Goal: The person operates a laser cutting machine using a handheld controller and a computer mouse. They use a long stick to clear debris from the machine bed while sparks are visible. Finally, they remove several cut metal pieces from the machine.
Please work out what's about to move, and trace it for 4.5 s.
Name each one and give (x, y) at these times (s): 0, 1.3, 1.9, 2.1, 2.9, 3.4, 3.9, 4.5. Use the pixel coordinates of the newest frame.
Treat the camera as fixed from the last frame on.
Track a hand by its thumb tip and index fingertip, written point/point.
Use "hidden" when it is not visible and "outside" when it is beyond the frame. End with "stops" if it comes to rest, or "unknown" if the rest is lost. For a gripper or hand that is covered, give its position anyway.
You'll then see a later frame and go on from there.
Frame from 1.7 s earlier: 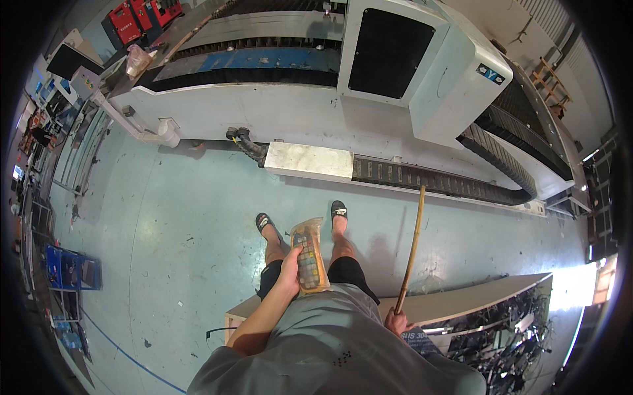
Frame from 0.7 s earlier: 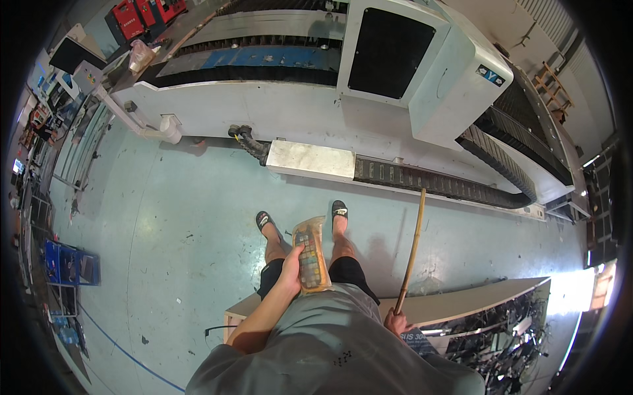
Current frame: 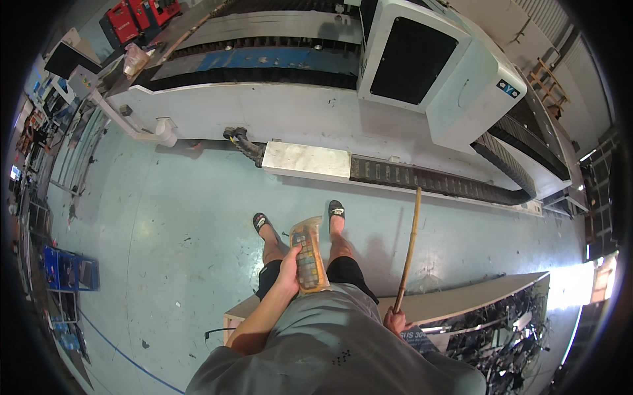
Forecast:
plastic-wrapped handheld controller: (309, 257) (255, 168) (245, 160) (232, 164) (209, 178) (209, 175) (204, 165) (211, 165)
long bamboo stick: (410, 253) (335, 39) (296, 48) (282, 63) (230, 113) (248, 109) (266, 149) (288, 155)
left hand: (299, 246)/(308, 247) (244, 158)/(258, 162) (233, 148)/(245, 151) (220, 154)/(232, 156) (196, 168)/(208, 168) (197, 163)/(210, 164) (192, 154)/(204, 155) (200, 152)/(213, 155)
right hand: (392, 306)/(392, 310) (337, 53)/(342, 49) (306, 77)/(312, 67) (300, 102)/(306, 89) (273, 164)/(280, 164) (274, 169)/(280, 171) (295, 188)/(304, 190) (306, 203)/(315, 206)

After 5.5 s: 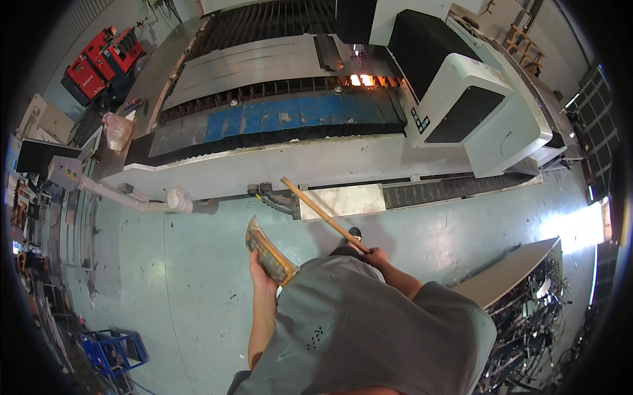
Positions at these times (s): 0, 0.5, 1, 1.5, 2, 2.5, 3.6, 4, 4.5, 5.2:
plastic-wrapped handheld controller: (270, 254) (270, 255) (270, 255) (273, 255) (273, 255) (279, 258) (278, 253) (280, 234) (296, 230) (236, 230)
long bamboo stick: (325, 216) (326, 216) (326, 216) (327, 216) (328, 215) (332, 215) (386, 140) (378, 120) (368, 126) (227, 151)
left hand: (255, 249)/(266, 242) (256, 250)/(267, 244) (255, 251)/(267, 245) (257, 249)/(269, 243) (257, 250)/(269, 244) (263, 253)/(275, 247) (262, 246)/(273, 240) (266, 228)/(276, 223) (281, 224)/(292, 222) (223, 222)/(229, 216)
right hand: (359, 256)/(365, 254) (359, 256)/(365, 254) (358, 256)/(364, 254) (359, 256)/(366, 254) (359, 255)/(366, 253) (364, 256)/(369, 255) (387, 155)/(392, 142) (375, 126)/(382, 115) (367, 138)/(374, 124) (261, 197)/(263, 196)

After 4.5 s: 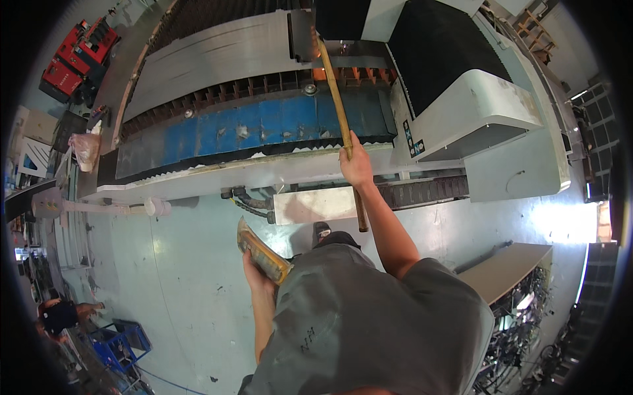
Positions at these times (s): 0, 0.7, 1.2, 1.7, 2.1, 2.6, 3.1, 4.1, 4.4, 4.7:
plastic-wrapped handheld controller: (263, 254) (205, 255) (185, 233) (172, 218) (165, 188) (155, 176) (150, 179) (203, 232) (216, 246) (222, 247)
long bamboo stick: (345, 133) (184, 176) (151, 192) (146, 183) (163, 164) (141, 145) (144, 144) (219, 203) (237, 225) (243, 228)
left hand: (247, 251)/(259, 243) (191, 250)/(196, 239) (183, 241)/(180, 225) (175, 229)/(170, 209) (164, 202)/(158, 186) (152, 186)/(154, 175) (147, 186)/(152, 173) (196, 237)/(208, 229) (206, 248)/(219, 239) (213, 251)/(225, 238)
right hand: (343, 149)/(354, 131) (222, 227)/(226, 222) (192, 246)/(198, 240) (181, 228)/(182, 220) (174, 199)/(175, 194) (161, 188)/(165, 180) (146, 193)/(155, 180) (195, 250)/(202, 244) (208, 262)/(212, 259) (214, 265)/(218, 261)

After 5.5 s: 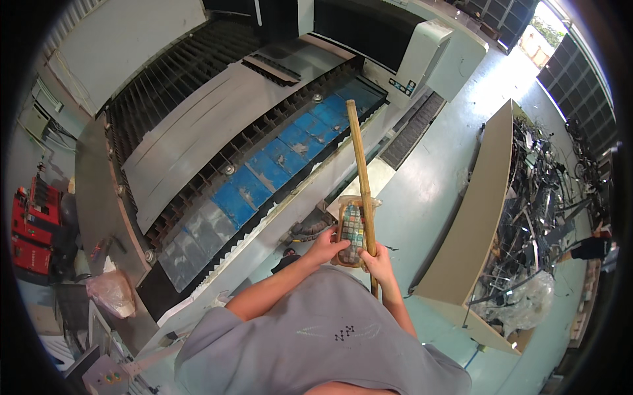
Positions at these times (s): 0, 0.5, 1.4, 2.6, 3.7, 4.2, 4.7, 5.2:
plastic-wrapped handheld controller: (353, 232) (319, 199) (299, 169) (193, 391) (119, 387) (96, 345) (82, 287) (86, 226)
long bamboo stick: (365, 191) (336, 166) (290, 152) (187, 389) (108, 373) (90, 328) (85, 254) (81, 232)
left hand: (349, 242)/(347, 230) (326, 219)/(329, 209) (314, 193)/(307, 193) (214, 376)/(214, 374) (136, 386)/(136, 380) (113, 346)/(115, 341) (92, 290)/(95, 283) (94, 222)/(98, 219)
right hand: (358, 248)/(360, 249) (337, 226)/(339, 227) (326, 188)/(330, 189) (214, 366)/(215, 363) (139, 388)/(139, 380) (114, 349)/(116, 343) (101, 286)/(99, 274) (103, 345)/(102, 350)

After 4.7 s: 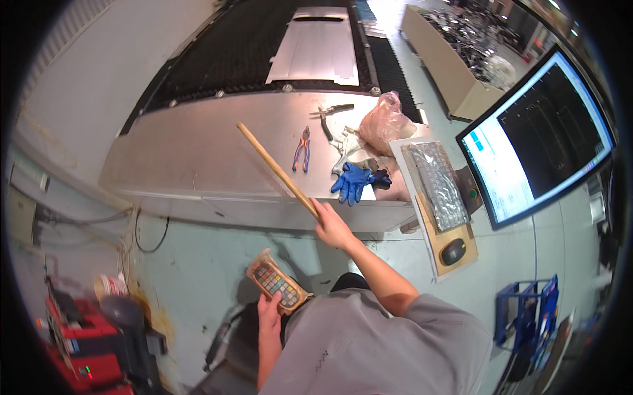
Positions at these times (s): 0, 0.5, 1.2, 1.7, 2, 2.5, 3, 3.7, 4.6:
plastic-wrapped handheld controller: (277, 284) (229, 181) (236, 157) stops
long bamboo stick: (283, 176) (267, 143) stops
left hand: (279, 293)/(271, 284) (226, 188)/(226, 186) (316, 187)/(316, 173) (446, 225)/(456, 213) (450, 231)/(462, 219) (444, 221)/(454, 207) (440, 215)/(449, 202) stops
right hand: (319, 225)/(313, 197) (428, 235)/(443, 225) (448, 247)/(461, 245) (447, 249)/(464, 246) (446, 250)/(462, 246) (449, 254)/(465, 244) stops

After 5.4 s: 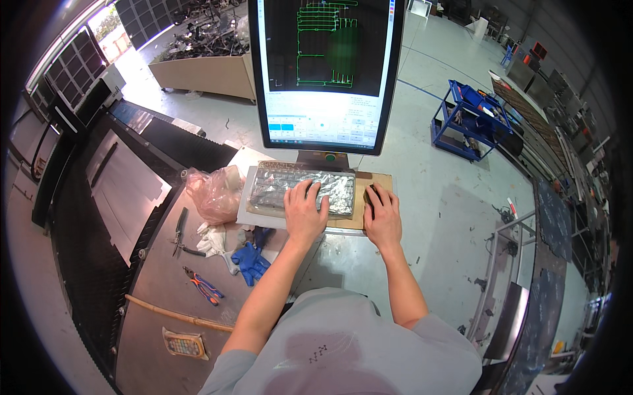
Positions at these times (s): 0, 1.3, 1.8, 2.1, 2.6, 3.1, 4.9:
black computer mouse: (374, 198) (378, 197) (379, 199) (382, 195) (392, 193) (371, 213) hidden
left hand: (325, 198)/(318, 185) (325, 198)/(319, 185) (329, 198)/(322, 185) (332, 196)/(328, 183) (294, 282)/(293, 276) (346, 272)/(345, 271) (249, 159)/(251, 161)
right hand: (369, 206)/(370, 189) (372, 205)/(372, 188) (374, 207)/(374, 189) (378, 199)/(380, 180) (393, 184)/(407, 172) (398, 222)/(407, 203) (299, 86)/(299, 88)

